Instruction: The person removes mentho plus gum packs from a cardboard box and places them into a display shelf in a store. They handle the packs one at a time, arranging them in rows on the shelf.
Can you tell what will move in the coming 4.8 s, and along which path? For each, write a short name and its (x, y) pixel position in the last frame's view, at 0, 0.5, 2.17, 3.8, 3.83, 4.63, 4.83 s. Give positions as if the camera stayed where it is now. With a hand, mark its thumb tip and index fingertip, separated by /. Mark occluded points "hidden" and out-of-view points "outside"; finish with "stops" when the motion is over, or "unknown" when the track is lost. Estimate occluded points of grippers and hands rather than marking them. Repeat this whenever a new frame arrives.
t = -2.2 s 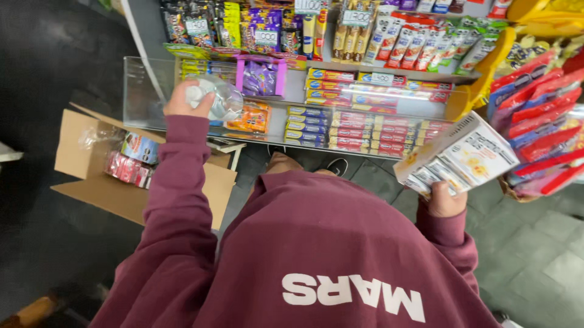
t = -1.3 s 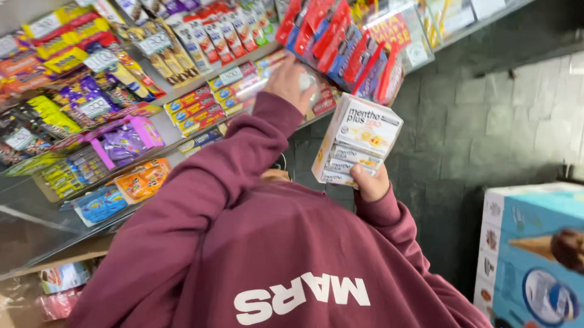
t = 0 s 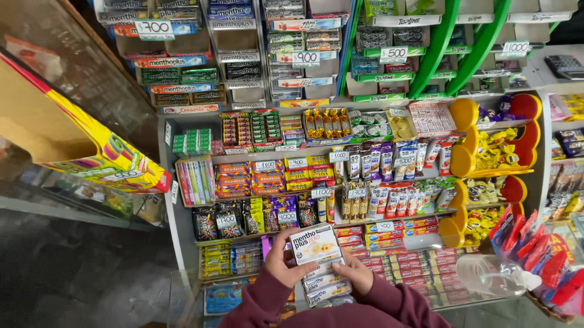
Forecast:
Mentho Plus Zero box of gum packs: (322, 272) (326, 255) (376, 256) (375, 260) (375, 261) (344, 254) (336, 262)
left hand: (317, 269)/(302, 237) (302, 226)/(295, 241) (318, 87)/(313, 95) (239, 94)/(237, 102) (239, 93)/(236, 103) (343, 241)/(335, 215) (332, 247)/(323, 218)
right hand: (333, 270)/(321, 257) (338, 263)/(327, 251) (389, 263)/(377, 251) (388, 266)/(378, 256) (389, 266)/(378, 256) (357, 261)/(347, 248) (350, 268)/(339, 258)

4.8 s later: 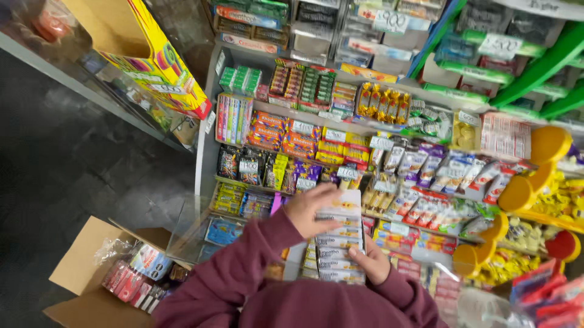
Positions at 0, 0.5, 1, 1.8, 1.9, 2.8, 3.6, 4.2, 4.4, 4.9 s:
Mentho Plus Zero box of gum packs: (340, 244) (349, 250) (360, 260) (336, 261) (334, 254) (339, 274) (336, 268) (337, 267) (335, 267) (334, 272)
white and yellow cardboard lid flap: hidden hidden hidden hidden hidden hidden hidden (337, 231) (323, 219) (284, 220)
left hand: (343, 229)/(344, 197) (343, 219)/(343, 216) (361, 240)/(351, 206) (328, 241)/(319, 233) (325, 232)/(318, 223) (349, 250)/(343, 252) (330, 250)/(330, 251) (338, 242)/(334, 246) (339, 233)/(321, 234) (295, 220)/(293, 219)
right hand: (352, 255)/(345, 241) (356, 258)/(353, 244) (368, 263)/(362, 238) (341, 263)/(342, 250) (336, 260)/(343, 248) (340, 250)/(344, 246) stops

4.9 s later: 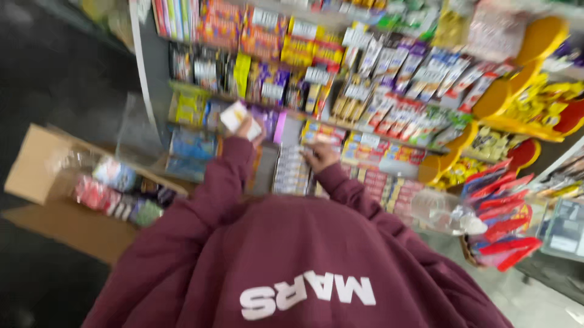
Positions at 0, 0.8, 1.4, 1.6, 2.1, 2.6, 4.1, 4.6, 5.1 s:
Mentho Plus Zero box of gum packs: (292, 170) (298, 165) (311, 164) (306, 162) (297, 165) (322, 126) (249, 113) stops
white and yellow cardboard lid flap: (239, 119) (144, 212) (148, 187) hidden hidden hidden hidden hidden hidden
left hand: (251, 118)/(251, 119) (143, 214)/(135, 219) (155, 178)/(146, 177) (215, 175)/(212, 163) (302, 168)/(285, 161) (312, 150)/(310, 130) (241, 132)/(241, 117) (242, 132)/(242, 119) (243, 131)/(246, 118)
right hand: (301, 153)/(302, 143) (313, 150)/(311, 141) (325, 152)/(325, 144) (315, 163)/(326, 162) (305, 169)/(311, 169) (338, 146)/(341, 126) outside outside outside

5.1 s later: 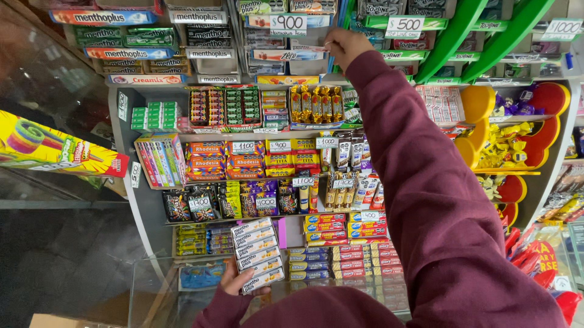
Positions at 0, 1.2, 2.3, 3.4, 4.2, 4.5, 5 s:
Mentho Plus Zero box of gum packs: (257, 254) (285, 171) (293, 272) stops
shallow white cardboard tray: (309, 46) (319, 255) (373, 255) stops
left hand: (254, 277)/(252, 258) (285, 198)/(279, 168) (299, 286)/(278, 275) (294, 283)/(288, 277) (300, 305)/(299, 293) (300, 304)/(298, 290) (294, 303)/(296, 290)
right hand: (325, 43)/(321, 49) (352, 279)/(344, 278) (354, 298)/(354, 291) (313, 304)/(309, 274) (311, 306)/(307, 268) (310, 314)/(304, 289) (313, 306)/(308, 278)

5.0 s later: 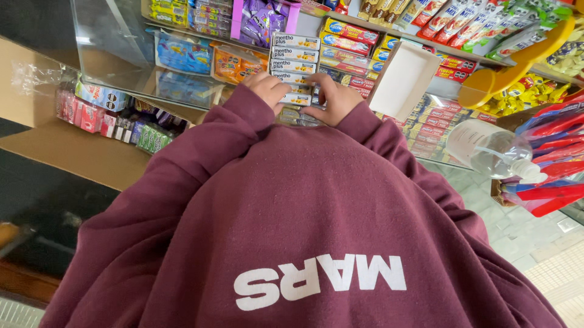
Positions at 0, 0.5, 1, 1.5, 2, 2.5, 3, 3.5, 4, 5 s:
single white Mentho Plus gum pack: hidden hidden hidden hidden hidden (296, 88) (295, 85) (294, 85) (309, 80) (388, 105)
left hand: (285, 107)/(291, 94) (287, 103)/(294, 91) (286, 106)/(292, 92) (286, 107)/(292, 95) (284, 105)/(289, 94) (292, 99)/(297, 86) (286, 94)/(296, 80) (286, 95)/(295, 81) (297, 72)/(298, 41) (289, 119)/(292, 60)
right hand: (305, 116)/(311, 85) (306, 117)/(308, 86) (305, 116)/(306, 87) (306, 115)/(306, 85) (301, 117)/(307, 77) (304, 104)/(305, 84) (307, 101)/(307, 83) (305, 100)/(306, 82) (315, 97)/(318, 79) (398, 122)/(402, 107)

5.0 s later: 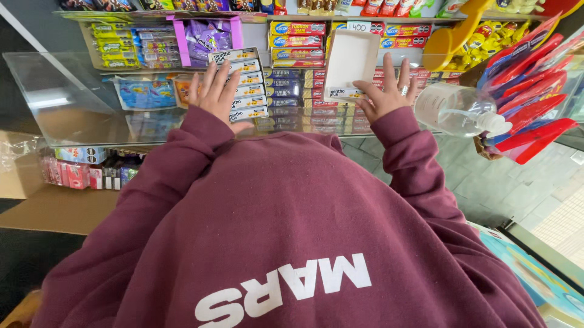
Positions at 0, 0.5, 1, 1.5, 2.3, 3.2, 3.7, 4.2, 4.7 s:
Mentho Plus Zero box of gum packs: (241, 85) (240, 86) (252, 90) outside outside hidden hidden hidden hidden
left hand: (253, 132)/(238, 76) (218, 90)/(199, 76) (258, 86)/(242, 83) (253, 2)/outside outside outside outside outside outside
right hand: (361, 107)/(359, 91) (344, 101)/(348, 81) (250, 95)/(256, 84) outside outside unknown

